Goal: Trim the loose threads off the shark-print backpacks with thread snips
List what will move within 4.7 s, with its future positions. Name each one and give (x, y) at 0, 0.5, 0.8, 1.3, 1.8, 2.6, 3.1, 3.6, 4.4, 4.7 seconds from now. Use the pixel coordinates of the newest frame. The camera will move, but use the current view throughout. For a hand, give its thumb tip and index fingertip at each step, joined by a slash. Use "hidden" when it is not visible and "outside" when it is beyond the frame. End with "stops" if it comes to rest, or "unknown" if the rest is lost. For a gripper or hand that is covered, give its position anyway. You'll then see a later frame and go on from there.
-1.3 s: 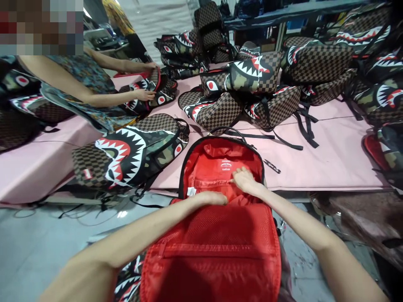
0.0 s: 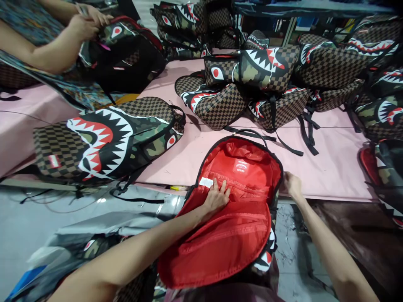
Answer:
shark-print backpack with red lining: (228, 211) (230, 209) (230, 207) (230, 206) (230, 205) (230, 205) (221, 216) (213, 222) (181, 253) (180, 252)
black thread snips: hidden (287, 172) (245, 165) (244, 168) (244, 169) (272, 156) (284, 219) (290, 223) (236, 290) (233, 285)
left hand: (227, 197)/(229, 189) (234, 173)/(230, 169) (232, 172)/(232, 169) (230, 167)/(231, 169) (233, 170)/(233, 169) (244, 190)/(243, 193) (241, 221)/(245, 206) (215, 215)/(224, 207) (218, 256)/(217, 247) unknown
right hand: (284, 174)/(282, 175) (287, 167)/(281, 167) (243, 165)/(243, 167) (244, 169)/(243, 168) (245, 170)/(244, 169) (272, 163)/(270, 160) (277, 213)/(273, 211) (278, 210)/(273, 214) (232, 262)/(226, 273) (226, 264)/(221, 276)

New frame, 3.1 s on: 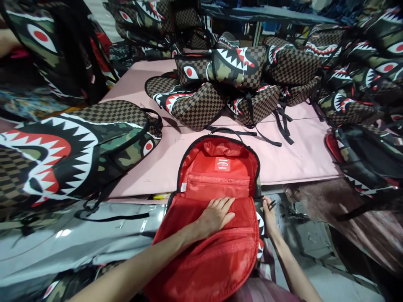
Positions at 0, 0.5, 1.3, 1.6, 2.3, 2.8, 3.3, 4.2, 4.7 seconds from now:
shark-print backpack with red lining: (213, 214) (205, 220) (173, 254) (171, 254) (173, 263) (173, 264) (163, 270) (168, 269) (234, 218)
black thread snips: (271, 205) (276, 205) (233, 270) (229, 267) (232, 287) (226, 284) (226, 278) (226, 267) (296, 189)
left hand: (232, 215)/(235, 200) (205, 212)/(213, 203) (212, 248)/(210, 240) unknown
right hand: (265, 201)/(261, 200) (265, 197)/(261, 202) (225, 249)/(221, 262) (220, 253)/(217, 266) (222, 264)/(216, 280) (218, 267)/(211, 285) (206, 301)/outside (214, 259)/(212, 273) (282, 184)/(281, 188)

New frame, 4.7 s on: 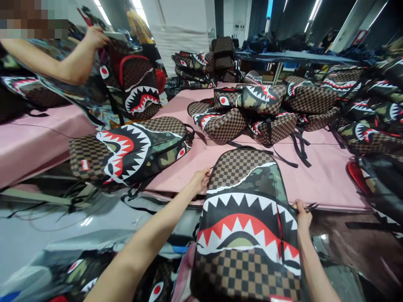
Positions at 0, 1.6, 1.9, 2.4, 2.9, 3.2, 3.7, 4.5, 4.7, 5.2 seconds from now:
shark-print backpack with red lining: (247, 225) (244, 211) (238, 205) (240, 218) (184, 210) (184, 210) (220, 234) (236, 243) (235, 242) (255, 230)
black thread snips: (310, 207) outside (323, 273) (261, 199) (258, 193) (253, 195) (243, 197) (235, 211) (244, 218) (288, 260)
right hand: (295, 200)/(295, 205) (315, 301)/(306, 296) (310, 257)/(302, 252) (254, 201)/(243, 191) (249, 197)/(241, 197) (241, 198)/(234, 199) (236, 196)/(229, 196) (236, 228)/(238, 219) (232, 232)/(238, 228) (274, 249)/(273, 252)

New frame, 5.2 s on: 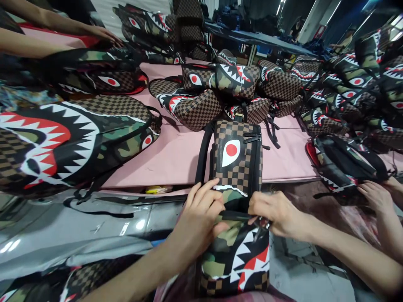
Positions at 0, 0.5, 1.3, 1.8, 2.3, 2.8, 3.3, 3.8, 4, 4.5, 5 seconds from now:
shark-print backpack with red lining: (234, 206) (232, 199) (234, 205) (246, 199) (250, 198) (250, 198) (252, 199) (234, 206) (233, 207) (244, 211) (244, 212)
black thread snips: (263, 222) (266, 236) (271, 261) (293, 202) (287, 192) (283, 186) (282, 189) (241, 255) (244, 255) (249, 254) (242, 249)
left hand: (227, 220)/(224, 215) (210, 240)/(219, 239) (236, 224)/(233, 225) (256, 201)/(251, 206) (261, 194)/(260, 204) (261, 195)/(258, 200) (239, 216)/(250, 216) (229, 216)/(224, 246) (230, 246)/(217, 246) (241, 262)/(214, 279) (241, 258)/(237, 268)
right hand: (252, 217)/(250, 219) (249, 236)/(250, 244) (255, 243)/(249, 245) (288, 204)/(279, 188) (285, 191)/(284, 189) (290, 183)/(287, 187) (275, 210)/(269, 186) (248, 241)/(248, 248) (242, 257)/(243, 258) (258, 254)/(251, 247) (255, 254)/(249, 250)

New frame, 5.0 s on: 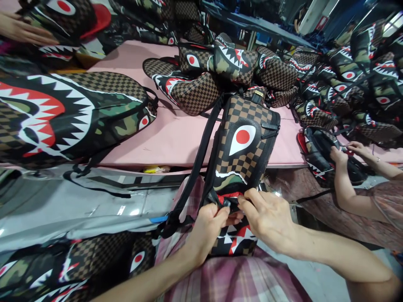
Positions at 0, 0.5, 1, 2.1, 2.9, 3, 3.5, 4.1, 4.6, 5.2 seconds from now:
black thread snips: (237, 201) (236, 202) (237, 197) (236, 199) (235, 200) (233, 200) (233, 201) (239, 191) (235, 200) (231, 197)
right hand: (247, 203)/(243, 203) (249, 204)/(246, 206) (250, 201)/(245, 201) (247, 201)/(245, 205) (246, 202)/(250, 210) (243, 203)/(247, 209) (241, 202)/(242, 204) (249, 194)/(243, 195) (244, 200)/(250, 209) (238, 197)/(238, 199)

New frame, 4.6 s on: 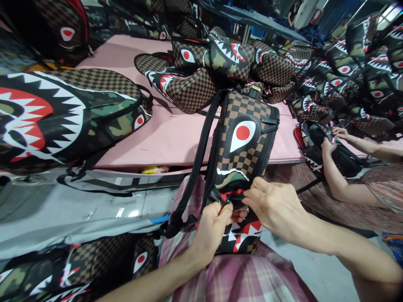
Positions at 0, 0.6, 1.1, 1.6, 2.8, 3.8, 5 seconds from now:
shark-print backpack with red lining: (239, 172) (237, 170) (238, 170) (237, 169) (223, 159) (234, 161) (230, 163)
black thread snips: (239, 196) (234, 194) (235, 192) (260, 181) (224, 169) (237, 179) hidden
left hand: (237, 202)/(237, 211) (235, 200)/(234, 210) (234, 200)/(234, 210) (235, 200)/(237, 205) (219, 177)/(215, 188) (229, 189)/(227, 201) (225, 188)/(226, 200)
right hand: (248, 196)/(254, 204) (242, 193)/(242, 196) (242, 192)/(244, 196) (244, 189)/(240, 179) (236, 160)/(221, 165) (242, 180)/(243, 181) (233, 174)/(236, 178)

